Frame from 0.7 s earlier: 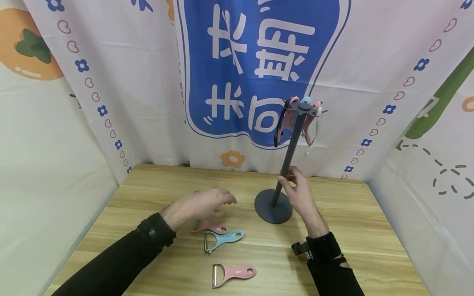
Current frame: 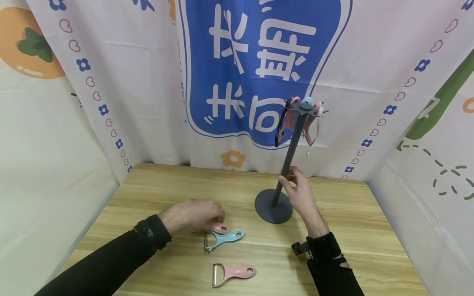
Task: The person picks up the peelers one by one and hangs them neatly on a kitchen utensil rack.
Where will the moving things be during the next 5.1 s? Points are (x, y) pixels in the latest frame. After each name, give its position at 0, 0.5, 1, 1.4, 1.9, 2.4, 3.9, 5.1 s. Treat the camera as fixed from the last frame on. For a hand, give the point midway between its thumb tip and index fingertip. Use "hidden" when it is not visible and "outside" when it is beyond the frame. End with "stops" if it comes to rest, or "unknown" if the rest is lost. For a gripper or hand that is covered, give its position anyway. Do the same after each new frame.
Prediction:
pink peeler: (215, 228) (217, 225) (220, 223) (225, 215) (233, 200) (237, 184) (253, 150) (270, 126)
left hand: (212, 224) (211, 225) (214, 224) (220, 217) (228, 200) (233, 185) (248, 151) (264, 128)

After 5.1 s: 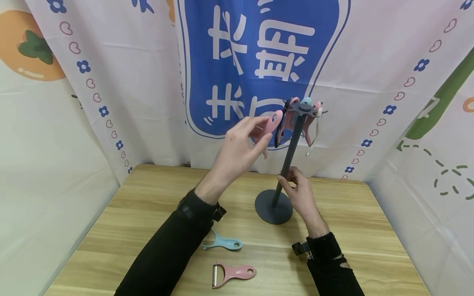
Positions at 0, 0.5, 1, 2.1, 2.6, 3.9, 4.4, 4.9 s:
pink peeler: (269, 127) (276, 119) (280, 119) (282, 124) stops
left hand: (263, 128) (269, 121) (272, 120) (271, 128) (257, 139) (238, 167) (235, 182) (233, 200)

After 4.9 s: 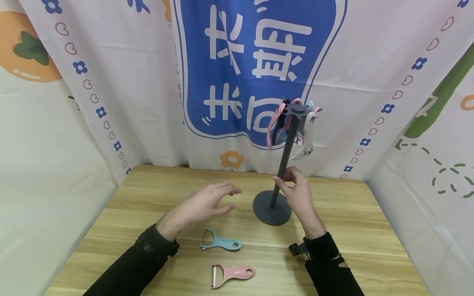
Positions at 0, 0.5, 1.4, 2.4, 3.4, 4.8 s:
light blue peeler: (220, 242) (220, 242) (220, 242) (225, 243) (236, 220) (246, 168)
left hand: (232, 200) (233, 215) (223, 239) (218, 243) (231, 221) (240, 170)

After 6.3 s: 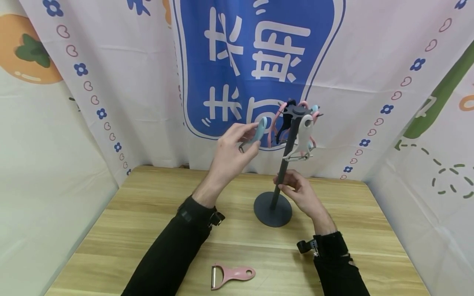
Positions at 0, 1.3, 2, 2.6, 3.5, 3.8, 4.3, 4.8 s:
light blue peeler: (258, 133) (273, 120) (277, 124) (278, 131) stops
left hand: (252, 134) (266, 121) (269, 127) (258, 137) (241, 165) (240, 176) (240, 196) (244, 218)

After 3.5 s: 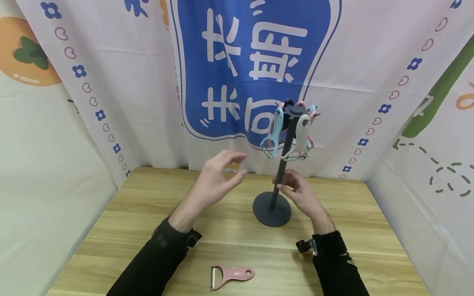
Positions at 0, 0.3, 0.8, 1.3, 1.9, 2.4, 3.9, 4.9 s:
pink peeler: (232, 275) (232, 275) (232, 275) (232, 275) (232, 275) (234, 275) (242, 234) (244, 198)
left hand: (239, 165) (238, 176) (239, 196) (243, 218) (243, 250) (234, 272) (237, 234) (239, 199)

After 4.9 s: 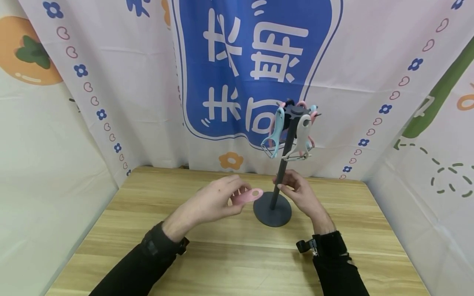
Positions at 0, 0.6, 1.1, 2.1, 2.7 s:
pink peeler: (245, 197) (247, 174) (249, 156) (271, 140) (283, 132)
left hand: (240, 198) (240, 175) (243, 158) (264, 141) (276, 134)

